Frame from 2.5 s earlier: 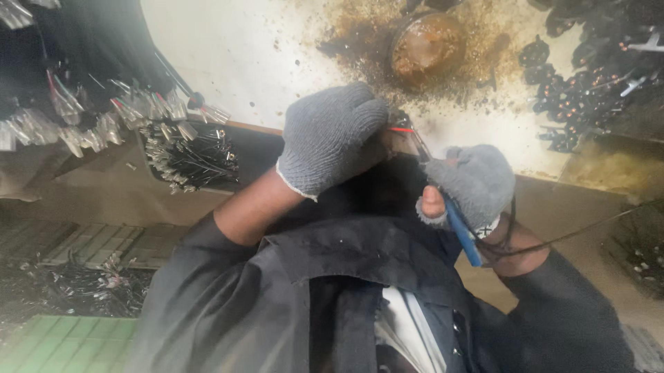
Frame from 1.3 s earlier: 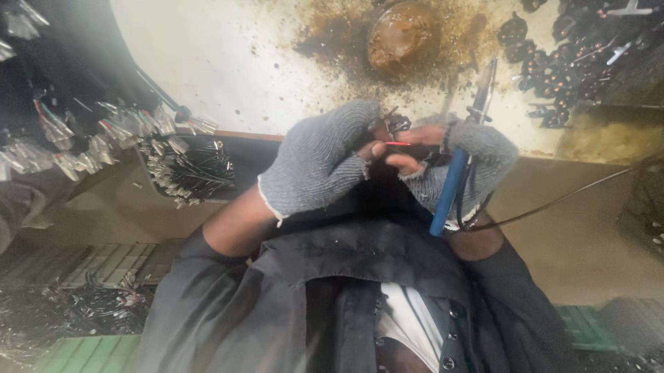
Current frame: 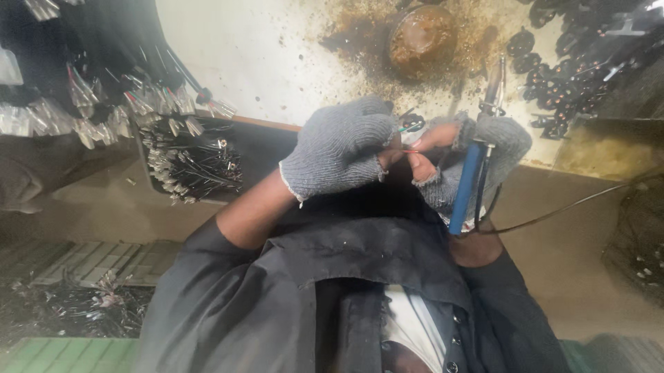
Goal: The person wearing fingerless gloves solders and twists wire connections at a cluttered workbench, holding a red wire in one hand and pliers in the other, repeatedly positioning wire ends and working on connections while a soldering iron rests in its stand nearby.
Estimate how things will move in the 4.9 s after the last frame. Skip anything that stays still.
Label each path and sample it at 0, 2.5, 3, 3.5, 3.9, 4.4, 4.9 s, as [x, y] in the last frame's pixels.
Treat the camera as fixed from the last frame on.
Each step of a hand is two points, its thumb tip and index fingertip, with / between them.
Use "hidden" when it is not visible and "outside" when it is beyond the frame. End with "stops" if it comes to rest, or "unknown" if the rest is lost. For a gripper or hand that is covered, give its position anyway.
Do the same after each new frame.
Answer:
blue-handled soldering iron: [478, 148] [469, 149] [468, 149] [467, 150] [465, 151] stops
black cable with red and green wires: [398, 151] [345, 146] stops
small round black switch plate: [411, 122] [411, 135] stops

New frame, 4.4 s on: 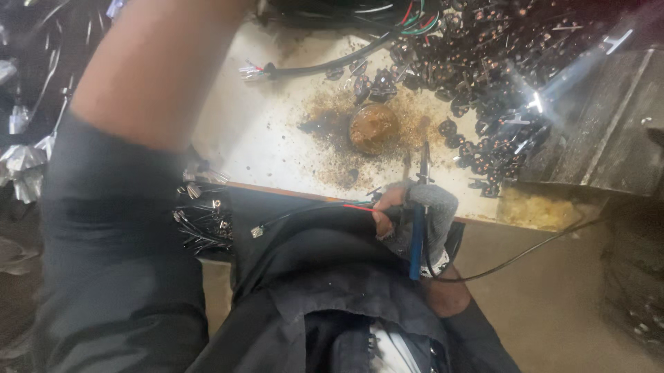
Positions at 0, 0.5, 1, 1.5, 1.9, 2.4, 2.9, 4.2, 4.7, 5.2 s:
blue-handled soldering iron: [420, 211] [419, 212] [419, 210] [417, 209] [419, 210] [419, 206] [426, 213] [426, 222] [460, 209] [456, 211]
black cable with red and green wires: [322, 205] [320, 206] [320, 206] [319, 207] [359, 215] [321, 208] [364, 215] [357, 224] [329, 144] [326, 143]
left hand: [343, 51]/[336, 49] [327, 57]/[331, 57] [333, 96]/[326, 87] [386, 214]/[403, 180] [370, 249]/[378, 223] outside [361, 226]/[363, 205] [358, 221]/[344, 218] [348, 150]/[336, 143] [350, 145]/[338, 142]
right hand: [366, 211]/[381, 213] [370, 210]/[380, 209] [365, 211]/[379, 209] [366, 218]/[381, 209] [385, 215]/[381, 210] [376, 216]/[384, 207] [379, 220]/[391, 210] [373, 218]/[385, 210] [398, 200]/[414, 199] [397, 198]/[409, 194]

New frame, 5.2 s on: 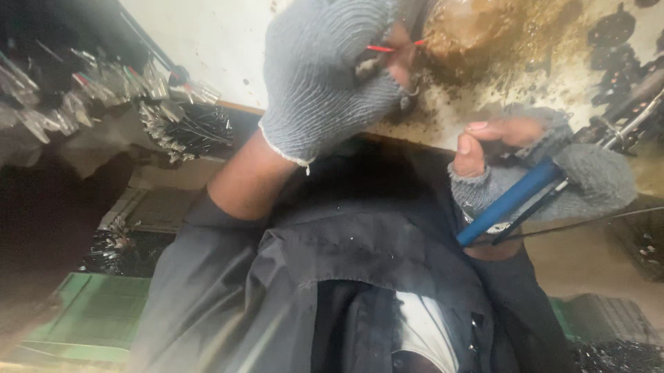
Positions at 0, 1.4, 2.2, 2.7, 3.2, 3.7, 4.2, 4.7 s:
blue-handled soldering iron: [552, 168] [486, 155] [455, 203] [440, 199] [442, 201] [443, 202] [518, 185] [654, 137]
black cable with red and green wires: [376, 49] [410, 128] [412, 125] stops
left hand: [416, 54]/[398, 49] [400, 143]/[400, 122] [406, 139]/[402, 125] [409, 140]/[403, 126] [409, 139]/[407, 119] [410, 138]/[402, 125] [410, 135]/[399, 123] [408, 120]/[392, 120]
right hand: [463, 135]/[482, 130] [443, 120]/[445, 136] [447, 197]/[436, 188] [440, 195]/[436, 191] [436, 204]/[440, 197] [425, 195]/[440, 191] [453, 188]/[473, 183] [569, 108]/[611, 102]

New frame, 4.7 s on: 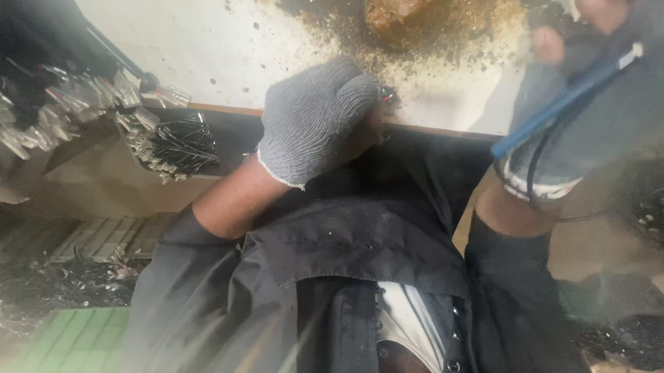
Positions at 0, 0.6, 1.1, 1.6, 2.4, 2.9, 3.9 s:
blue-handled soldering iron: [591, 81] [511, 136] [482, 121] [436, 151] [510, 119] [498, 138] [485, 159]
black cable with red and green wires: [382, 106] [381, 103] [309, 148] hidden hidden hidden hidden
small round black switch plate: [389, 96] [389, 98] [360, 120] hidden hidden hidden hidden
small round black switch plate: hidden [428, 97] [425, 94] [421, 90] [414, 82] stops
left hand: [375, 104]/[359, 105] [376, 109]/[362, 107] [293, 152]/[290, 135] unknown
right hand: [511, 65]/[550, 56] [425, 117]/[464, 102] [425, 95]/[434, 97] [415, 110]/[436, 90] [430, 94]/[449, 76] [421, 116]/[457, 77] [414, 129]/[420, 124]

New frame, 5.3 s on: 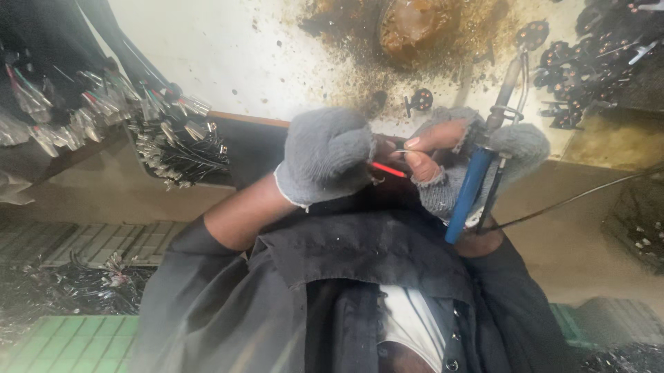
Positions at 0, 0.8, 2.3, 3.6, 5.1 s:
blue-handled soldering iron: [486, 151] [460, 132] [448, 192] [435, 196] [465, 176]
black cable with red and green wires: [373, 162] [347, 69] [386, 117] [392, 119] [394, 116]
small round black switch plate: [421, 100] [409, 110] [401, 111] stops
left hand: [386, 160]/[383, 149] [387, 67]/[367, 65] [377, 127]/[379, 112] [389, 138]/[392, 113] [386, 122]/[385, 111]
right hand: [410, 150]/[419, 144] [413, 120]/[424, 105] [425, 182]/[436, 163] [409, 172]/[415, 172] [456, 143]/[457, 146]

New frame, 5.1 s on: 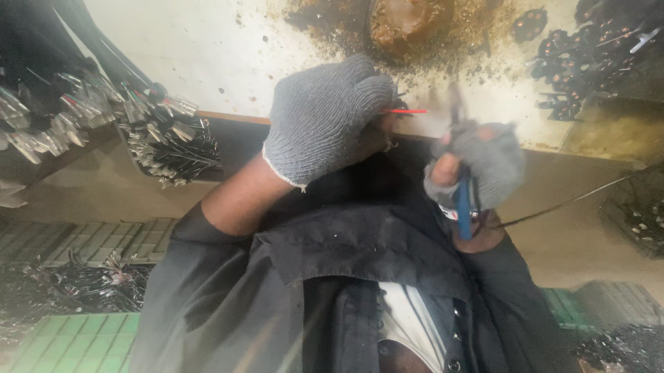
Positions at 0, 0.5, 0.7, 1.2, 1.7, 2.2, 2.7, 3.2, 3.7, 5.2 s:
blue-handled soldering iron: [462, 171] [449, 185] [442, 184] [434, 184] [496, 149] [479, 121] [482, 147] [490, 136] [471, 141] [494, 123]
black cable with red and green wires: [388, 111] [389, 113] [387, 114] [389, 115] [389, 113] [390, 114] [398, 138] [383, 139] [385, 141] [312, 40]
small round black switch plate: [397, 106] [399, 106] [399, 107] [400, 108] [399, 106] [399, 105] [402, 124] [397, 124] [393, 103] outside
left hand: [380, 117]/[379, 105] [381, 125]/[380, 108] [382, 124]/[381, 107] [384, 132]/[383, 109] [383, 121]/[380, 105] [389, 121]/[380, 106] [392, 141]/[384, 122] [373, 149]/[373, 106] [376, 145]/[373, 116] [347, 36]/[331, 34]
right hand: [453, 137]/[454, 139] [415, 176]/[437, 155] [412, 176]/[431, 157] [411, 174]/[422, 162] [457, 163]/[452, 150] [402, 133]/[425, 111] [414, 134]/[417, 126] [412, 153]/[423, 133] [410, 143]/[411, 144] [418, 112]/[423, 111]

